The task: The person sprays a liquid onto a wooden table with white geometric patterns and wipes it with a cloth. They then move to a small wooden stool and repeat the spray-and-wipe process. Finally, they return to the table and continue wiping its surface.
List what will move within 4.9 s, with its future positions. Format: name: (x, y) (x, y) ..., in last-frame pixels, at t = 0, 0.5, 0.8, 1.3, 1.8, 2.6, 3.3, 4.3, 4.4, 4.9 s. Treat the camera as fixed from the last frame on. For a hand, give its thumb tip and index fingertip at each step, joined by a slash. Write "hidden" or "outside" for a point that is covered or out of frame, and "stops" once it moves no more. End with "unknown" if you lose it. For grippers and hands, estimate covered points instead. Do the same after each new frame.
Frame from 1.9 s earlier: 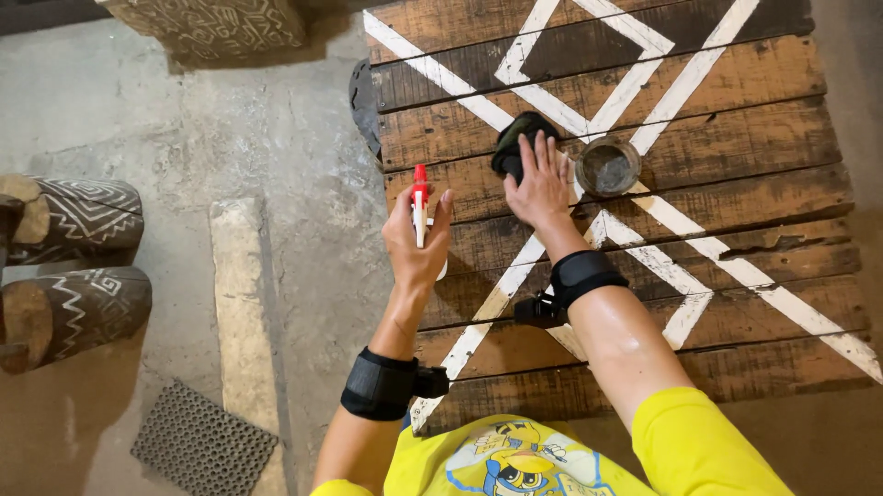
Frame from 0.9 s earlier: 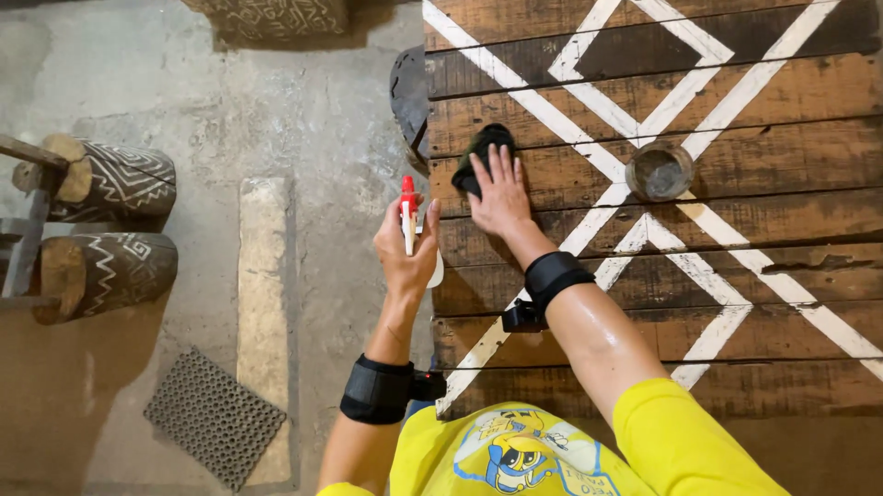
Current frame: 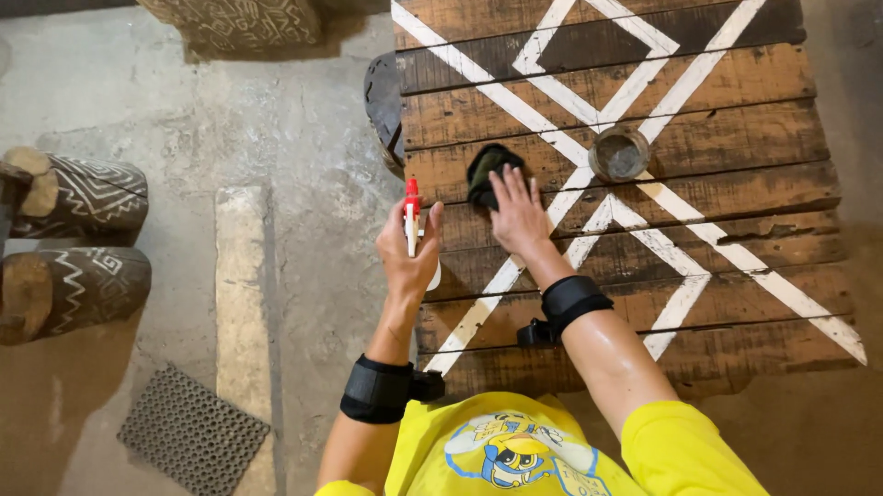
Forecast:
white spray bottle with red nozzle: (415, 230) (420, 245) (395, 260) (360, 268) (399, 242) (444, 286) (457, 346) (518, 406) (516, 405) (495, 413)
dark cloth: (490, 172) (558, 180) (539, 182) (427, 200) (456, 208) (569, 188) (572, 248) (582, 295) (583, 298) (569, 290)
left hand: (439, 207)/(419, 203) (446, 223)/(427, 220) (419, 238)/(401, 233) (381, 244)/(367, 241) (424, 221)/(406, 214) (469, 263)/(454, 262) (487, 356)/(467, 340) (559, 407)/(529, 405) (552, 405)/(518, 408) (532, 428)/(499, 416)
right hand: (490, 210)/(494, 171) (540, 211)/(566, 178) (513, 208)/(535, 175) (423, 242)/(415, 203) (470, 246)/(458, 205) (561, 225)/(573, 193) (575, 268)/(587, 244) (590, 314)/(595, 286) (591, 316)/(596, 288) (577, 309)/(583, 280)

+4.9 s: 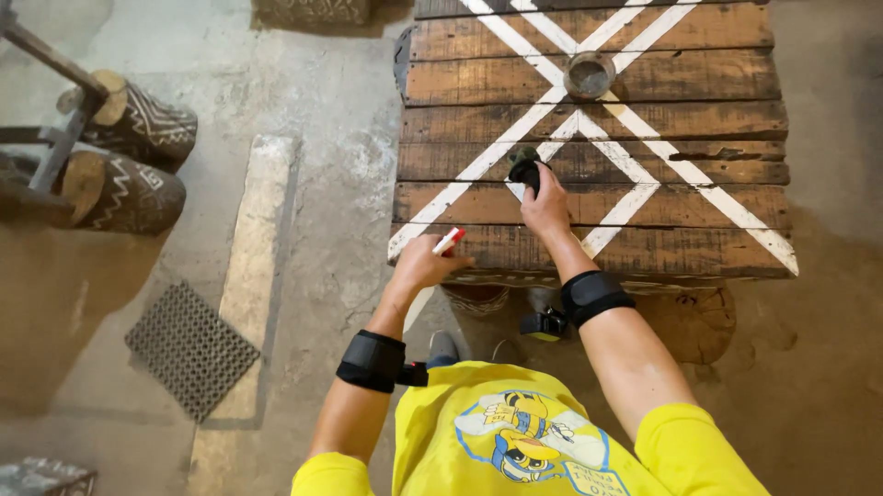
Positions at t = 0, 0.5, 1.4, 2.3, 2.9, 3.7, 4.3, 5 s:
white spray bottle with red nozzle: (441, 249) (412, 249) (410, 166) (388, 122) (353, 125) (376, 120) (428, 132) (388, 148)
dark cloth: (524, 167) (516, 186) (536, 146) (506, 117) (448, 111) (427, 136) (530, 130) (514, 141)
left hand: (471, 264)/(446, 258) (440, 271)/(428, 243) (437, 154)/(420, 151) (408, 104)/(400, 98) (367, 102)/(362, 99) (391, 98)/(386, 93) (445, 108)/(439, 105) (401, 125)/(395, 122)
right hand: (530, 183)/(538, 159) (514, 203)/(531, 182) (537, 155)/(555, 135) (485, 133)/(505, 104) (428, 133)/(436, 99) (422, 165)/(417, 131) (519, 151)/(532, 123) (493, 161)/(508, 130)

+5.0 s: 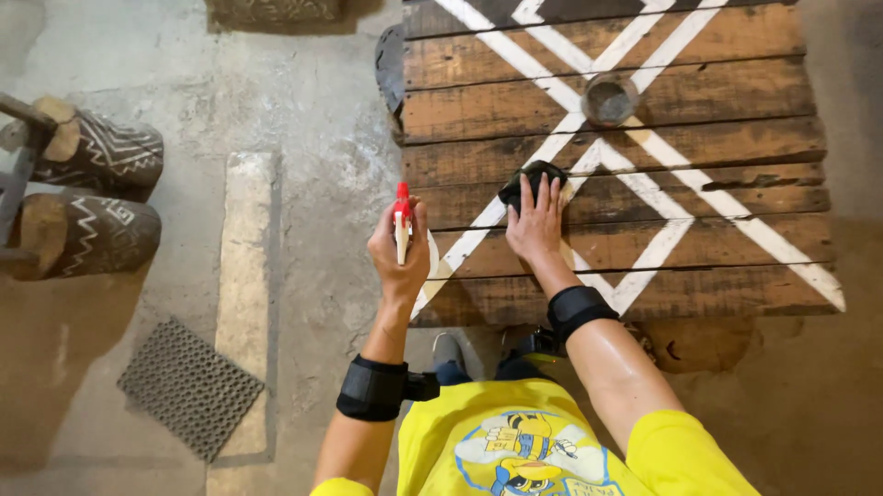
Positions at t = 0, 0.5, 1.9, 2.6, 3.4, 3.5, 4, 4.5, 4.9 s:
white spray bottle with red nozzle: (406, 234) (350, 256) (444, 288) (359, 310) (365, 321) (378, 320) (456, 337) (447, 361) (392, 376)
dark cloth: (533, 185) (425, 199) (574, 227) (468, 228) (426, 264) (439, 269) (536, 264) (581, 271) (532, 281)
left hand: (419, 207)/(411, 201) (363, 230)/(358, 225) (464, 262)/(455, 257) (375, 286)/(372, 279) (385, 300)/(380, 290) (398, 298)/(394, 289) (476, 311)/(471, 300) (464, 337)/(459, 328) (408, 352)/(401, 340)
right hand: (509, 207)/(525, 173) (412, 227)/(411, 191) (557, 248)/(580, 225) (447, 248)/(457, 215) (423, 298)/(411, 267) (435, 301)/(427, 269) (524, 290)/(533, 256) (563, 293)/(580, 266) (509, 302)/(524, 272)

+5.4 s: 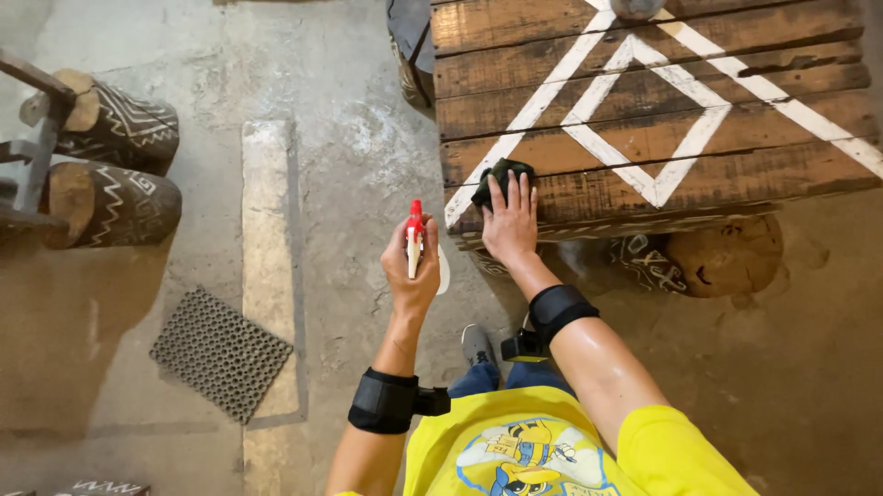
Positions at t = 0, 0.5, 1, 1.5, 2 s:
white spray bottle with red nozzle: (418, 249) (393, 256) (391, 251) (429, 254) (559, 229)
dark cloth: (502, 182) (439, 199) (435, 208) (500, 230) (605, 209)
left hand: (431, 224)/(425, 217) (406, 230)/(400, 225) (406, 225)/(400, 219) (445, 229)/(441, 222) (582, 203)/(573, 199)
right hand: (484, 208)/(492, 175) (435, 231)/(424, 200) (442, 244)/(423, 217) (504, 232)/(513, 202) (609, 211)/(627, 175)

